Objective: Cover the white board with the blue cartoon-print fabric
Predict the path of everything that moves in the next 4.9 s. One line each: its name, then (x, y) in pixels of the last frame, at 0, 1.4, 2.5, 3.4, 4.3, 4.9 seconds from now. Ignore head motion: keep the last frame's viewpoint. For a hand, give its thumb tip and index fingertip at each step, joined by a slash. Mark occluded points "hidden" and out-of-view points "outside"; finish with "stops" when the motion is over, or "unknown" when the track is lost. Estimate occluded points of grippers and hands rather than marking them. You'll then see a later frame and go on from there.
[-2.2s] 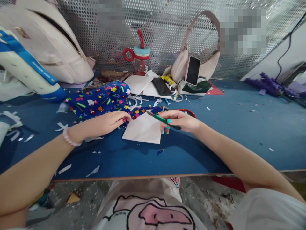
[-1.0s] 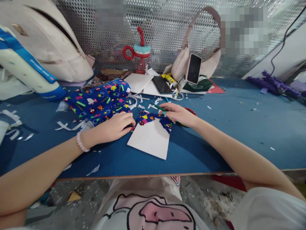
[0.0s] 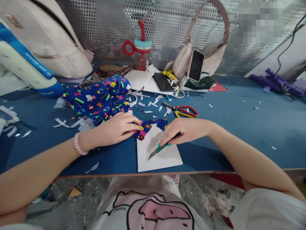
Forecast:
left hand: (137, 130)/(142, 132) (136, 133)/(142, 133) (136, 132)/(142, 132) (143, 161)/(146, 165) (143, 159)/(147, 165) (140, 153)/(147, 160)

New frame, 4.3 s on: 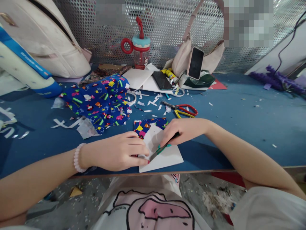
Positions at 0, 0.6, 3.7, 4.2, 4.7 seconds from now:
green utility knife: (163, 146) (163, 143) (176, 119) (190, 115) (172, 93)
left hand: (142, 159)/(146, 164) (139, 153)/(146, 159) unknown
right hand: (168, 146)/(158, 151) (168, 143)/(157, 146) (181, 121)/(184, 121) (177, 107)/(168, 107) (165, 105)/(175, 111)

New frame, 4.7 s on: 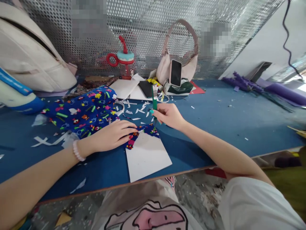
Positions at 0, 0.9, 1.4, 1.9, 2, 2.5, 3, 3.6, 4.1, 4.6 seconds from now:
green utility knife: (155, 102) (165, 111) (164, 113) (164, 114) (164, 113) (166, 116) (165, 121) (165, 123) (164, 123) (170, 122)
right hand: (150, 113)/(160, 118) (151, 119)/(154, 119) (150, 120)/(154, 120) (151, 120)/(154, 120) (150, 120)/(154, 121) (150, 122)/(153, 123) (150, 125)/(152, 126) (149, 126)/(155, 128) stops

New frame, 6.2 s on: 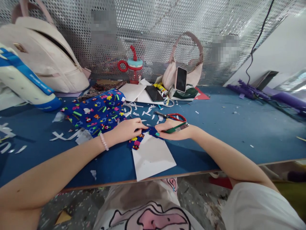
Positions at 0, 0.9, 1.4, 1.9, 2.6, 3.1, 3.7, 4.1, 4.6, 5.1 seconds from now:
green utility knife: (175, 128) (185, 127) (184, 126) (185, 123) (187, 124) (186, 128) (186, 127) (180, 128) (181, 124) (181, 125)
left hand: (141, 130)/(147, 129) (141, 129)/(147, 129) (141, 129)/(147, 129) (141, 129)/(147, 129) (141, 129)/(147, 129) (141, 129)/(147, 128) (142, 129)/(147, 129) (141, 128)/(147, 125) (140, 127)/(147, 125) (144, 128)/(149, 122)
right hand: (158, 136)/(166, 135) (168, 137)/(169, 137) (166, 136)/(168, 136) (168, 132)/(171, 133) (171, 133)/(174, 134) (168, 136)/(172, 137) (170, 137)/(177, 138) (170, 121)/(161, 129) (175, 118)/(163, 119) (176, 117)/(163, 121)

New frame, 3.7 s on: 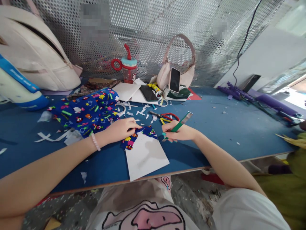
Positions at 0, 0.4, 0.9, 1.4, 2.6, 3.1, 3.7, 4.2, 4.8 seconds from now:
white board partly covered with blue cartoon-print fabric: (145, 151) (145, 151) (146, 151) (146, 151) (145, 117) (146, 120) (148, 133) (148, 138) (148, 140)
green utility knife: (178, 126) (173, 127) (173, 123) (174, 124) (180, 123) (184, 120) (187, 124) (186, 124) (184, 125)
left hand: (135, 129)/(141, 128) (134, 128)/(141, 125) (134, 127)/(141, 125) (138, 128)/(143, 122) (133, 118)/(133, 118) (135, 122)/(133, 123) (132, 135)/(126, 133) (133, 139)/(128, 137) (132, 138)/(128, 137)
right hand: (164, 136)/(170, 137) (163, 120)/(154, 129) (167, 117)/(156, 119) (169, 116)/(156, 121) (176, 112)/(158, 116) (181, 109)/(168, 119) (181, 113)/(176, 130) (181, 113)/(174, 132) (179, 114)/(174, 134)

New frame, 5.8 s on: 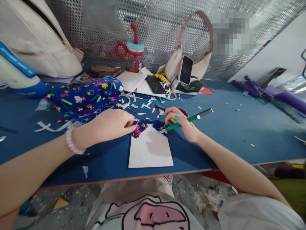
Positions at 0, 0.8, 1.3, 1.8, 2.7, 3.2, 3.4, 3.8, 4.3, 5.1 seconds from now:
green utility knife: (187, 120) (177, 137) (173, 133) (173, 133) (173, 133) (173, 133) (173, 133) (173, 133) (173, 131) (161, 129)
left hand: (135, 127)/(124, 131) (143, 130)/(137, 133) (136, 133)/(138, 135) (125, 138)/(131, 141) (128, 133)/(131, 138) (129, 132)/(129, 137) (129, 132)/(131, 136) (130, 133)/(134, 134) (128, 134)/(133, 134) (127, 134)/(134, 135)
right hand: (175, 115)/(169, 126) (162, 131)/(157, 132) (166, 123)/(160, 124) (142, 131)/(142, 135) (138, 132)/(139, 138) (136, 134)/(137, 137) (137, 133)/(137, 137) (145, 126)/(148, 129) (170, 126)/(173, 127) (168, 132)/(168, 133)

